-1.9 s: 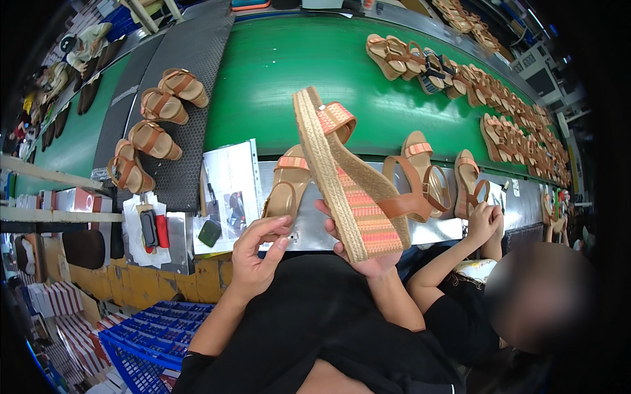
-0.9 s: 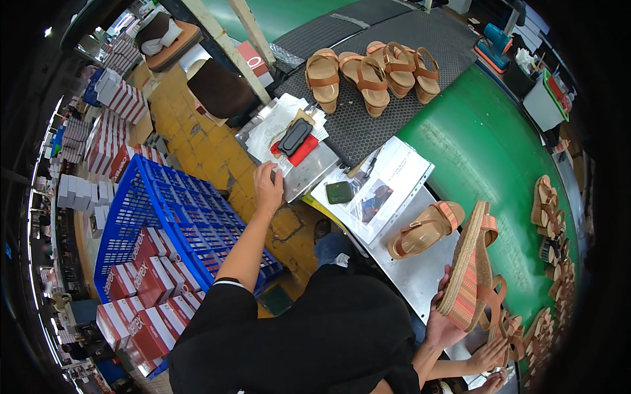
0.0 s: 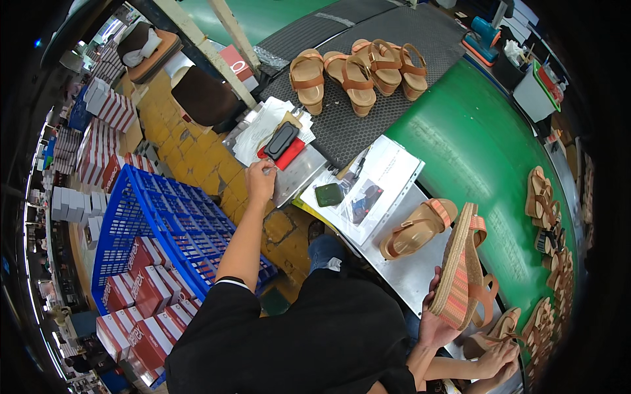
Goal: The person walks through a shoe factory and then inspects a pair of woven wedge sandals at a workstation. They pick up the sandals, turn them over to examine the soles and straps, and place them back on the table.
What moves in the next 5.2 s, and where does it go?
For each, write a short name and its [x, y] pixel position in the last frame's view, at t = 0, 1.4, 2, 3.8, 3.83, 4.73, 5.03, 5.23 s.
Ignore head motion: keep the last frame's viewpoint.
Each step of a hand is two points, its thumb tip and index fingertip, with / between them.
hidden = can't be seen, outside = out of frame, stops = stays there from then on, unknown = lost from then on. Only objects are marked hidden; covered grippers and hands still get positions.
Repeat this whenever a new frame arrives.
woven wedge sandal with tan straps: [460, 271] [465, 269] [465, 269] [485, 268] [485, 269] [491, 268] [470, 263] [460, 262]
left hand: [274, 169]/[271, 167] [278, 173]/[277, 169] [278, 173]/[275, 168] [444, 272]/[451, 269] [447, 273]/[453, 270] [452, 266]/[455, 258] [438, 260]/[440, 256] [439, 274]/[443, 261]
right hand: [472, 306]/[455, 271] [480, 302]/[463, 268] [471, 303]/[467, 272] [481, 281]/[497, 271] [481, 282]/[497, 273] [475, 283]/[501, 280] [481, 281]/[481, 264] [473, 281]/[461, 265]

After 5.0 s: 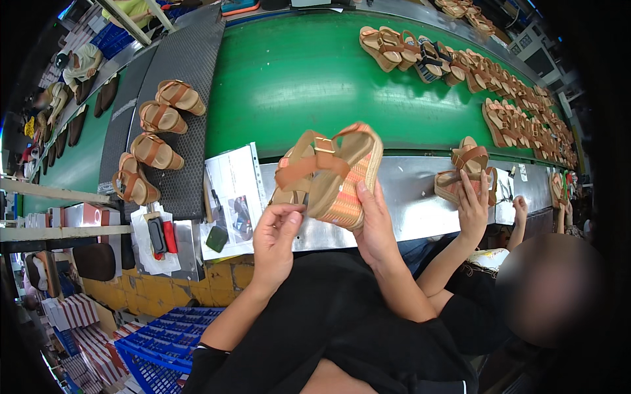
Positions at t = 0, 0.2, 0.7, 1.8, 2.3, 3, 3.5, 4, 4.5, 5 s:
woven wedge sandal with tan straps: [340, 179] [333, 188] [334, 193] [367, 183] [381, 174] [380, 172] [377, 174] [347, 186] [346, 182] [357, 170]
woven wedge sandal with tan straps: [287, 182] [287, 182] [287, 182] [287, 182] [287, 182] [287, 182] [287, 182] [292, 190] [308, 192] [326, 177]
left hand: [296, 216]/[298, 209] [312, 222]/[308, 208] [326, 226]/[313, 204] [327, 220]/[321, 213] [288, 238]/[289, 235] [249, 295]/[248, 295] [253, 303]/[251, 299] [281, 211]/[275, 201] [313, 229]/[310, 220] [298, 226]/[296, 219]
right hand: [365, 182]/[357, 166] [364, 188]/[340, 187] [365, 196]/[336, 200] [372, 200]/[394, 178] [369, 203]/[413, 176] [408, 193]/[378, 181] [411, 194]/[374, 185] [370, 211]/[361, 203] [332, 212]/[345, 211] [354, 184]/[359, 186]

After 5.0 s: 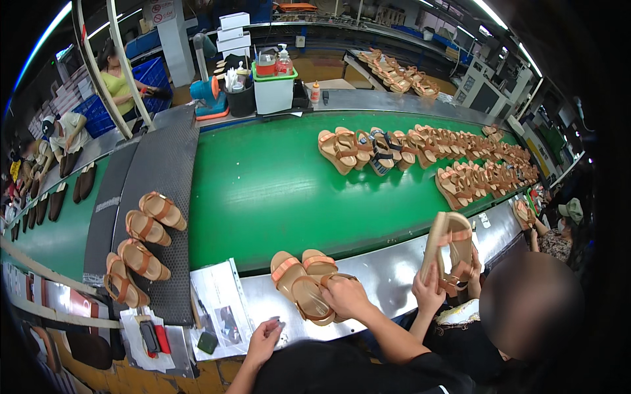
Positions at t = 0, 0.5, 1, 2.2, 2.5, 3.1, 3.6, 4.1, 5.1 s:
woven wedge sandal with tan straps: [325, 274] [329, 201] [352, 121] [362, 114] stops
woven wedge sandal with tan straps: [300, 287] [304, 191] [338, 109] [345, 105] stops
woven wedge sandal with tan straps: [335, 152] [335, 152] [335, 152] [305, 212] [282, 294] [274, 281] [252, 293] [246, 306] [244, 295]
woven wedge sandal with tan straps: [353, 148] [353, 148] [353, 148] [329, 199] [310, 275] [308, 271] [302, 280] [296, 289] [306, 295]
left hand: [280, 328]/[277, 322] [280, 310]/[276, 305] [290, 291]/[286, 286] [287, 287]/[281, 278] [288, 330]/[282, 314] [276, 300]/[274, 291] [237, 325]/[254, 304] [231, 338]/[248, 314] [225, 338]/[242, 317]
right hand: [324, 290]/[329, 290] [331, 192]/[333, 195] [350, 96]/[354, 99] [327, 207]/[326, 209] [304, 303]/[304, 287] [316, 287]/[311, 281] [328, 298]/[301, 293] [325, 308]/[297, 306] [333, 310]/[330, 292]

